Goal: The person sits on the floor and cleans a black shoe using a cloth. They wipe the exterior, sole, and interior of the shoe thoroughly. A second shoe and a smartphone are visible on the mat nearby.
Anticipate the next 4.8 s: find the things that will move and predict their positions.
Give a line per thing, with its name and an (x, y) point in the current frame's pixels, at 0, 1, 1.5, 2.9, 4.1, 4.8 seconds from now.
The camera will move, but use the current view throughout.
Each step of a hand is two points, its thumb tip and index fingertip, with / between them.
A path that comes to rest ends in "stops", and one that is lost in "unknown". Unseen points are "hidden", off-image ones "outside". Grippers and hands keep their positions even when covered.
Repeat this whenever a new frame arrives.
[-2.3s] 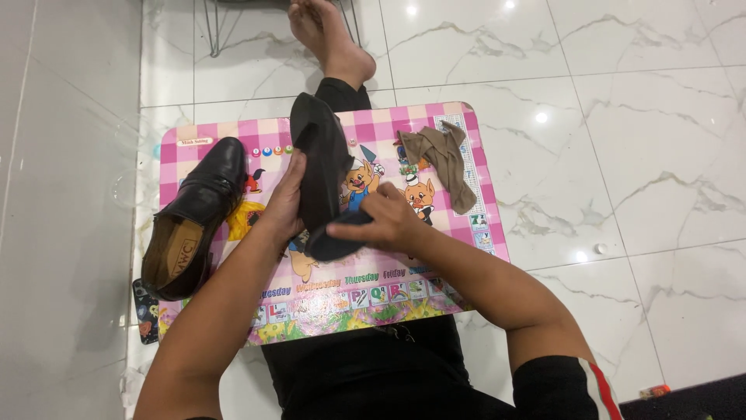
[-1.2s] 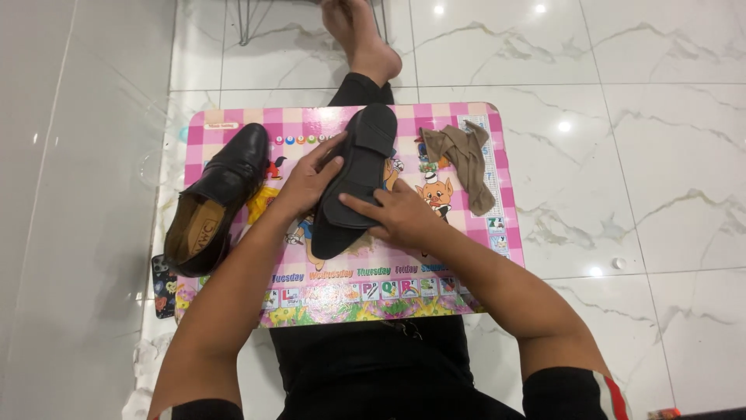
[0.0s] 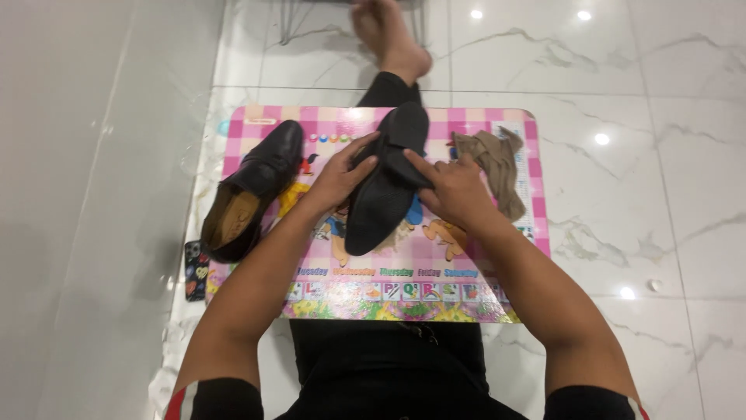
dark oval shoe brush: (410, 168) (410, 175) (399, 200) (370, 247) (385, 223) (424, 163)
right hand: (420, 189)/(404, 153) (417, 187)/(402, 157) (405, 208)/(385, 183) (384, 249)/(352, 239) (388, 221)/(364, 220) (429, 172)/(413, 148)

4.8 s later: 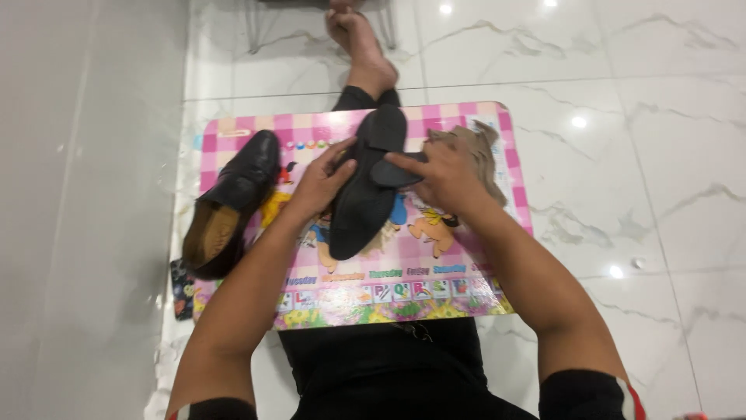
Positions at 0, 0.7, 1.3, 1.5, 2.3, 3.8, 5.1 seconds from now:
dark oval shoe brush: (400, 170) (369, 205) (363, 226) (364, 238) (367, 217) (362, 223) (377, 193)
right hand: (405, 179)/(388, 157) (385, 210)/(361, 193) (379, 224)/(349, 214) (373, 237)/(345, 229) (380, 217)/(351, 206) (372, 225)/(348, 211) (393, 200)/(367, 180)

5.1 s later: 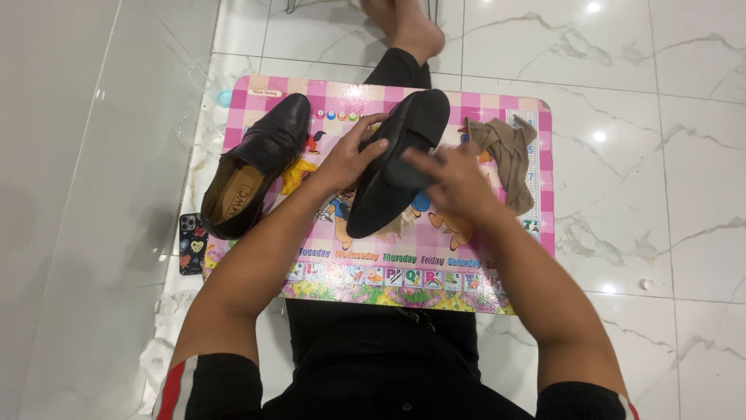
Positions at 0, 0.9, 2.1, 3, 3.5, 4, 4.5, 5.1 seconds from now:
black leather shoe: (396, 162) (398, 166) (398, 164) (396, 165) (395, 163) (398, 163) (388, 177) (402, 157)
dark oval shoe brush: (411, 169) (442, 157) (399, 196) (428, 172) (398, 198) (391, 211) (375, 225) (396, 192)
left hand: (392, 143)/(392, 117) (399, 165)/(387, 117) (396, 164)/(394, 116) (395, 164)/(396, 119) (394, 165)/(395, 119) (400, 163)/(404, 115) (359, 177)/(348, 142) (199, 258)/(185, 254)
right hand: (425, 179)/(404, 155) (451, 166)/(433, 139) (415, 197)/(385, 176) (447, 168)/(424, 148) (379, 219)/(394, 171) (374, 234)/(368, 191) (368, 240)/(364, 218) (389, 200)/(386, 175)

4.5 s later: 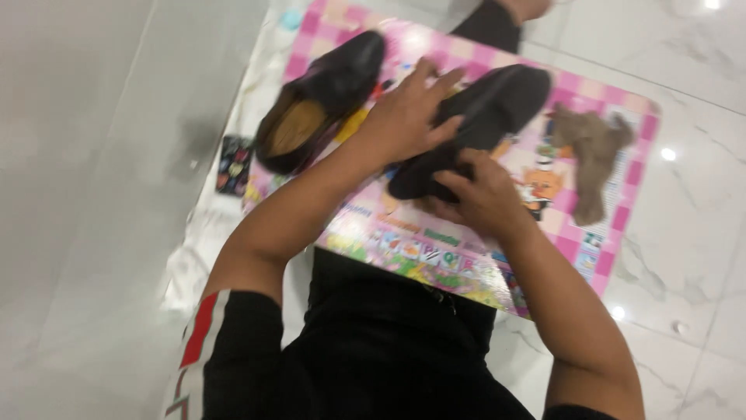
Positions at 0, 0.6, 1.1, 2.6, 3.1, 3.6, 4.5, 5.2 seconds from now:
black leather shoe: (476, 126) (507, 108) stops
dark oval shoe brush: (449, 184) (489, 154) (492, 153) (495, 141) (493, 140) (494, 137) (499, 134) (508, 123)
smartphone in patterned case: (233, 166) (233, 166) (251, 141) (254, 154) stops
left hand: (453, 122)/(457, 72) (238, 150)/(223, 141) (262, 172)/(243, 151) (264, 188)/(250, 178) (252, 175)/(251, 182) (247, 171)/(252, 180) (244, 175)/(251, 180) (252, 174)/(254, 178)
right hand: (433, 198)/(439, 174) (474, 160)/(487, 131) (477, 157)/(492, 129) (478, 146)/(493, 119) (479, 142)/(492, 118) (477, 139)/(492, 114) (485, 135)/(495, 111) (493, 122)/(509, 100)

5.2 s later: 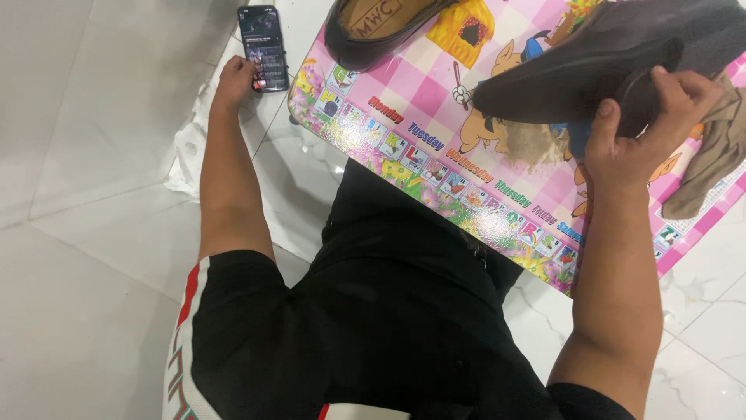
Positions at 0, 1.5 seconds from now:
right hand: (613, 95)/(657, 69) (600, 95)/(641, 67)

